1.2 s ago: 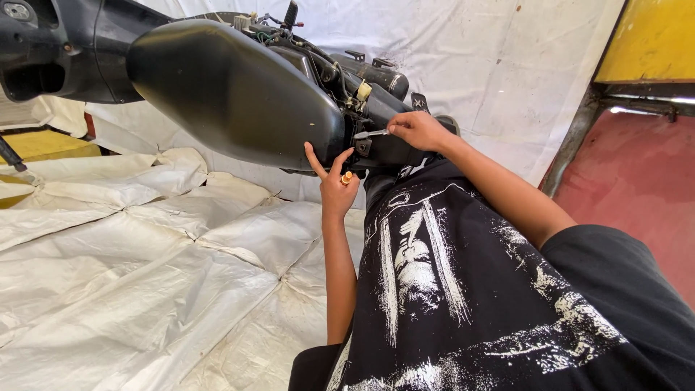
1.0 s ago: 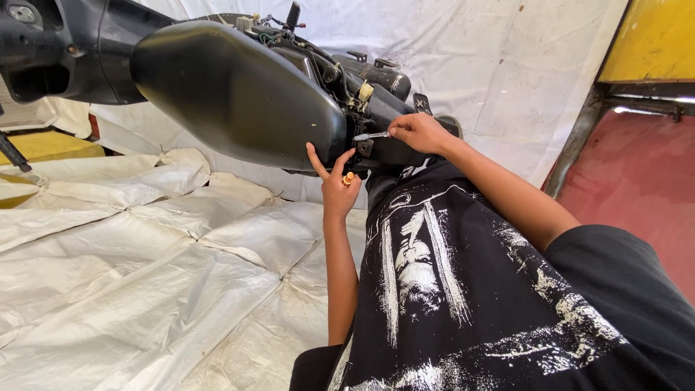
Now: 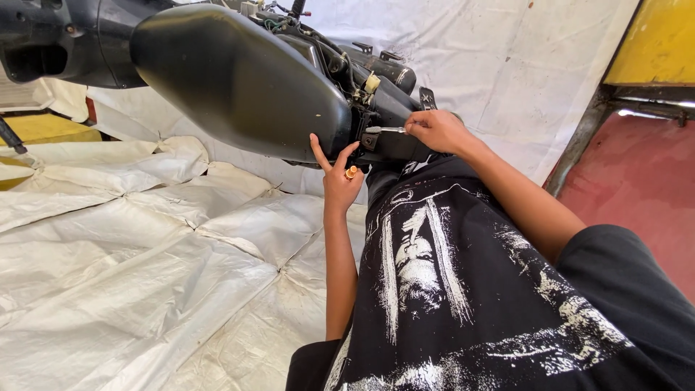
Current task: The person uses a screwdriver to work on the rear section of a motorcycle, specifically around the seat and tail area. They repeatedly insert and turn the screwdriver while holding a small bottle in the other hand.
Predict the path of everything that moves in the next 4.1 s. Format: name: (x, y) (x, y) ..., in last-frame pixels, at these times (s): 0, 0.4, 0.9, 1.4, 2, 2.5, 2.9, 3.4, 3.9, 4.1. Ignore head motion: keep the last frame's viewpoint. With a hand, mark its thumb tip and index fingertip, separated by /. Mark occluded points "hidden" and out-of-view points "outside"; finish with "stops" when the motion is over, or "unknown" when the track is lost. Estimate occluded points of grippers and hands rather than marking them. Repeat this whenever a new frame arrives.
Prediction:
silver metal hand tool: (387, 129) (385, 135) (376, 137) (383, 141) (395, 137) (405, 142) (414, 142) (413, 133) stops
left hand: (357, 171)/(358, 142) (356, 171)/(357, 143) (354, 171)/(356, 144) (355, 172)/(357, 146) (356, 176)/(359, 153) (372, 177)/(379, 154) (373, 175)/(382, 152) stops
right hand: (406, 128)/(405, 129) (406, 137)/(406, 140) (398, 141)/(399, 142) (400, 146)/(406, 149) (413, 145)/(419, 151) (419, 153)/(427, 157) (427, 156)/(436, 159) (423, 145)/(431, 150) stops

